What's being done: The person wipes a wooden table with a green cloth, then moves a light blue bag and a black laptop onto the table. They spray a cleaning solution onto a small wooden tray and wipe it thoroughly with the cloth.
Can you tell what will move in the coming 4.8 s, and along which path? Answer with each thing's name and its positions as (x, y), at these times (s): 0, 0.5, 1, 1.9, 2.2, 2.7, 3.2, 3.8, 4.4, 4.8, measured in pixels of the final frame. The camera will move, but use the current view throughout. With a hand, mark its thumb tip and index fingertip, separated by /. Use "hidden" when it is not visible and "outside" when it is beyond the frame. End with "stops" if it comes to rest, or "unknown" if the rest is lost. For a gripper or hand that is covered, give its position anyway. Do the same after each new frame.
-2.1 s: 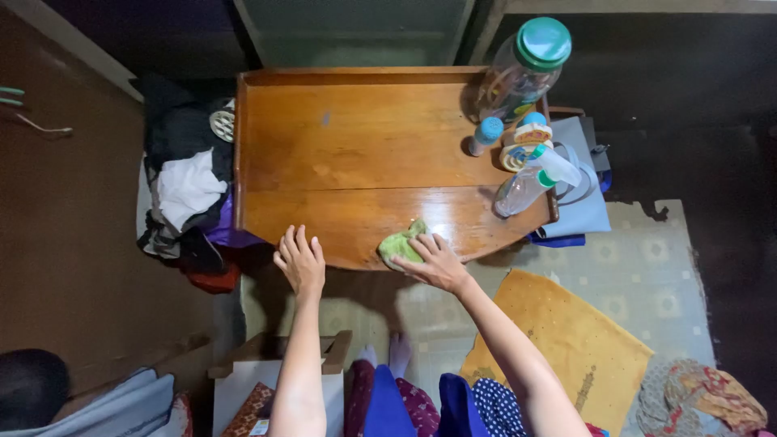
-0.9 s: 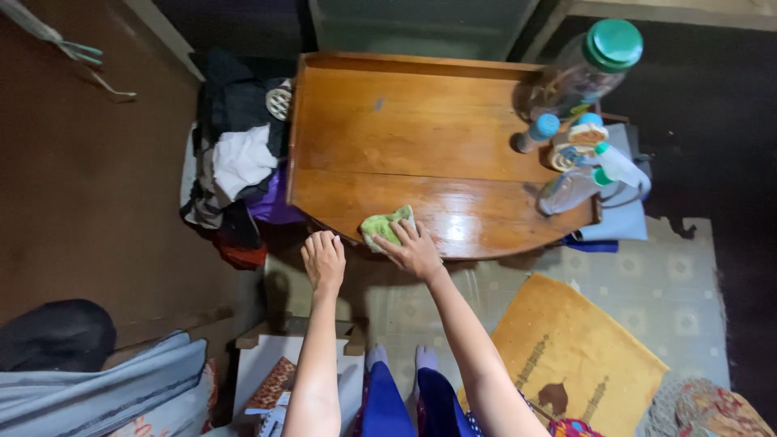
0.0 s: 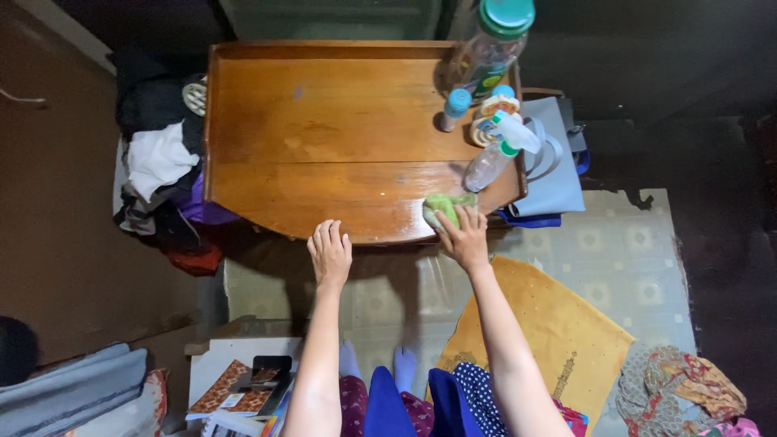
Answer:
green cloth: (446, 209) (483, 205) (468, 210) (392, 214) (329, 216) (278, 199) (290, 206) (269, 198) (286, 207) (307, 219)
left hand: (346, 235)/(338, 220) (369, 234)/(362, 220) (365, 239)/(357, 226) (308, 236)/(299, 224) (284, 236)/(277, 222) (247, 233)/(241, 220) (309, 212)/(296, 191) (284, 199)/(270, 185) (302, 209)/(285, 198) (322, 219)/(305, 208)
right hand: (435, 228)/(434, 211) (473, 218)/(474, 205) (448, 225)/(451, 210) (376, 235)/(376, 215) (315, 234)/(309, 217) (257, 222)/(256, 201) (329, 188)/(334, 164) (344, 192)/(351, 173) (396, 205)/(398, 188) (415, 222)/(414, 203)

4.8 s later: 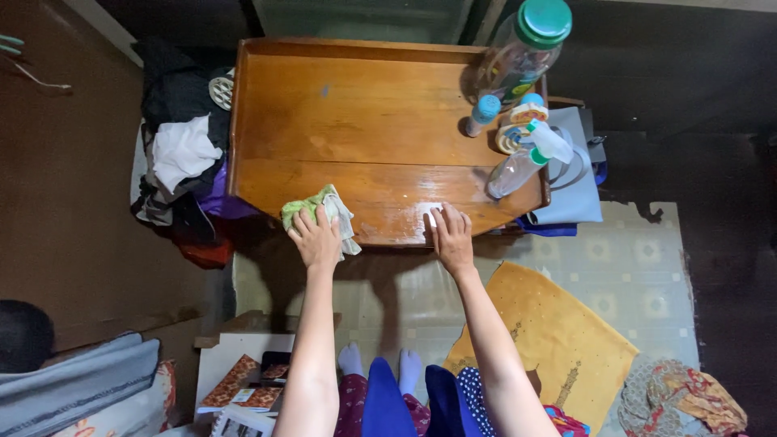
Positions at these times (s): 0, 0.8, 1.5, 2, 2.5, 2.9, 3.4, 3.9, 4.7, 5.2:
green cloth: (321, 216) (390, 233) (413, 245) (424, 235) (481, 223) (507, 216) (481, 219) (430, 227) (382, 231) (448, 224)
left hand: (336, 217)/(320, 205) (403, 235)/(388, 225) (399, 240)/(393, 216) (381, 241)/(372, 224) (395, 238)/(386, 222) (398, 237)/(383, 221) (384, 231)/(377, 224) (357, 232)/(349, 224) (338, 234)/(330, 224) (356, 238)/(345, 225)
right hand: (431, 225)/(431, 206) (462, 243)/(463, 225) (413, 256)/(414, 230) (418, 256)/(413, 234) (468, 241)/(473, 225) (497, 234)/(501, 218) (470, 237)/(473, 217) (423, 244)/(422, 222) (380, 247)/(376, 229) (449, 234)/(446, 216)

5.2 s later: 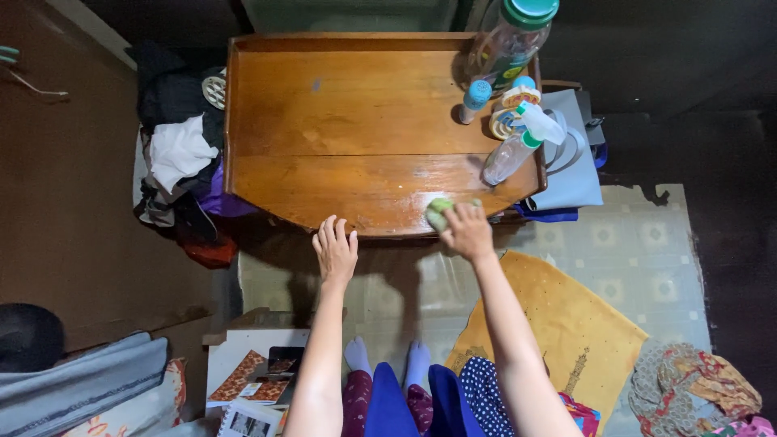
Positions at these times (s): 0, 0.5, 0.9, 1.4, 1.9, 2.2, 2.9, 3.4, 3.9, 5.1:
green cloth: (446, 214) (486, 205) (480, 212) (506, 206) (508, 212) (510, 212) (466, 199) (454, 196) stops
light blue bag: (568, 153) (568, 153) (568, 153) (568, 153) (568, 153) (568, 153) (568, 153) (568, 153) (568, 153) (589, 149)
left hand: (355, 232)/(344, 220) (384, 230)/(370, 215) (382, 232)/(369, 216) (381, 232)/(367, 215) (384, 237)/(369, 216) (391, 231)/(377, 213) (418, 210)/(405, 202) (410, 199)/(402, 194) (409, 184)/(402, 180) (445, 179)/(438, 176)
right hand: (448, 224)/(443, 207) (482, 221)/(485, 206) (476, 217)/(481, 208) (506, 199)/(513, 196) (513, 202)/(520, 202) (519, 196)/(522, 196) (492, 188)/(484, 198) (508, 197)/(499, 208) (580, 167)/(582, 175) (564, 145)/(571, 156)

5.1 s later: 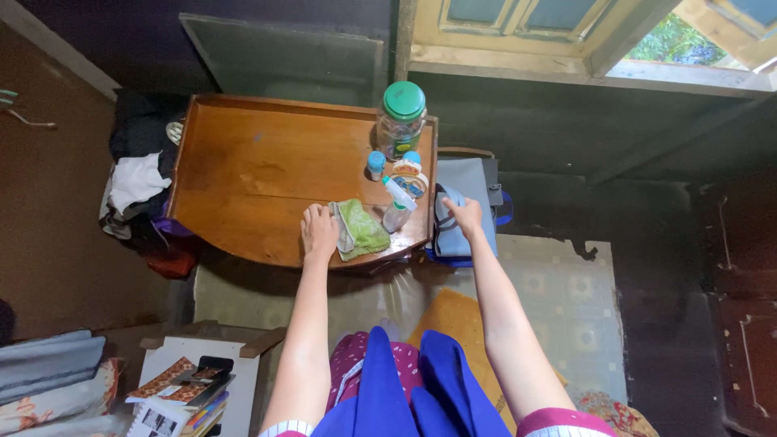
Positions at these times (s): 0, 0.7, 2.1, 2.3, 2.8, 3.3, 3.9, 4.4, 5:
light blue bag: (463, 204) (467, 211) (481, 201) (481, 201) (473, 209) (478, 213) (496, 228) (519, 228) (521, 222)
left hand: (335, 220)/(330, 217) (361, 234)/(354, 239) (467, 231)/(463, 215) (466, 231)/(464, 220) (468, 233)/(466, 216) (464, 235)/(466, 222) (477, 245)/(476, 230) (486, 242)/(487, 229) (484, 242)/(486, 230)
right hand: (440, 199)/(449, 208) (477, 202)/(487, 203) (493, 224)/(493, 226) (485, 224)/(486, 226) (477, 219)/(484, 226) (479, 223)/(485, 220) (499, 234)/(502, 226) (523, 230)/(528, 220) (528, 224)/(534, 212)

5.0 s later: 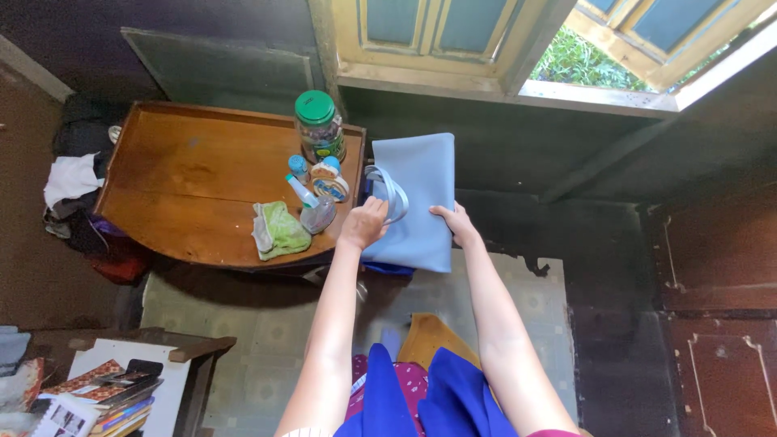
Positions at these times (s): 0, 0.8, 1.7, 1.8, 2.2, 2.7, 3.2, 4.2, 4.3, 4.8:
light blue bag: (412, 202) (387, 286) (295, 345) (278, 345) (232, 324) (210, 248) (216, 187) (229, 158) (230, 159) (220, 151)
left hand: (385, 223)/(382, 210) (351, 309)/(349, 297) (255, 369)/(250, 353) (241, 371)/(236, 355) (211, 344)/(202, 327) (178, 264)/(164, 252) (178, 186)/(169, 172) (168, 120)/(164, 98) (169, 116)/(166, 96) (158, 91)/(163, 72)
right hand: (428, 207)/(440, 200) (399, 298)/(414, 287) (301, 360)/(326, 343) (283, 363)/(308, 345) (231, 340)/(253, 325) (211, 255)/(243, 247) (224, 189)/(245, 185) (238, 164)/(262, 171) (240, 163)/(261, 170) (222, 172)/(244, 180)

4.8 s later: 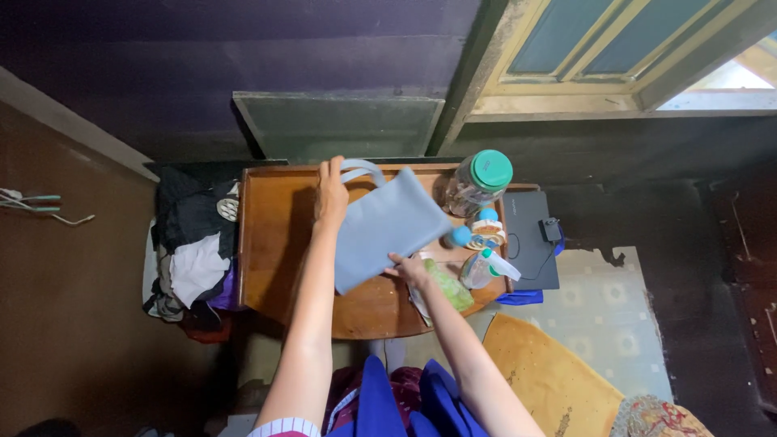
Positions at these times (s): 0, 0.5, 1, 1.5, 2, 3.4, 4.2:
light blue bag: (386, 229) (393, 216) (387, 214) (383, 211) (376, 216) stops
left hand: (337, 183)/(343, 161) (362, 194)/(353, 154) (348, 224)/(342, 211) (362, 237)/(361, 237) (402, 259)/(393, 267) (520, 311)/(512, 320) (526, 264)/(510, 259)
right hand: (388, 251)/(401, 251) (384, 239)/(390, 249) (384, 238)/(391, 251) (410, 257)/(411, 265) (459, 306)/(465, 312) (550, 297)/(554, 302) (565, 257)/(562, 252)

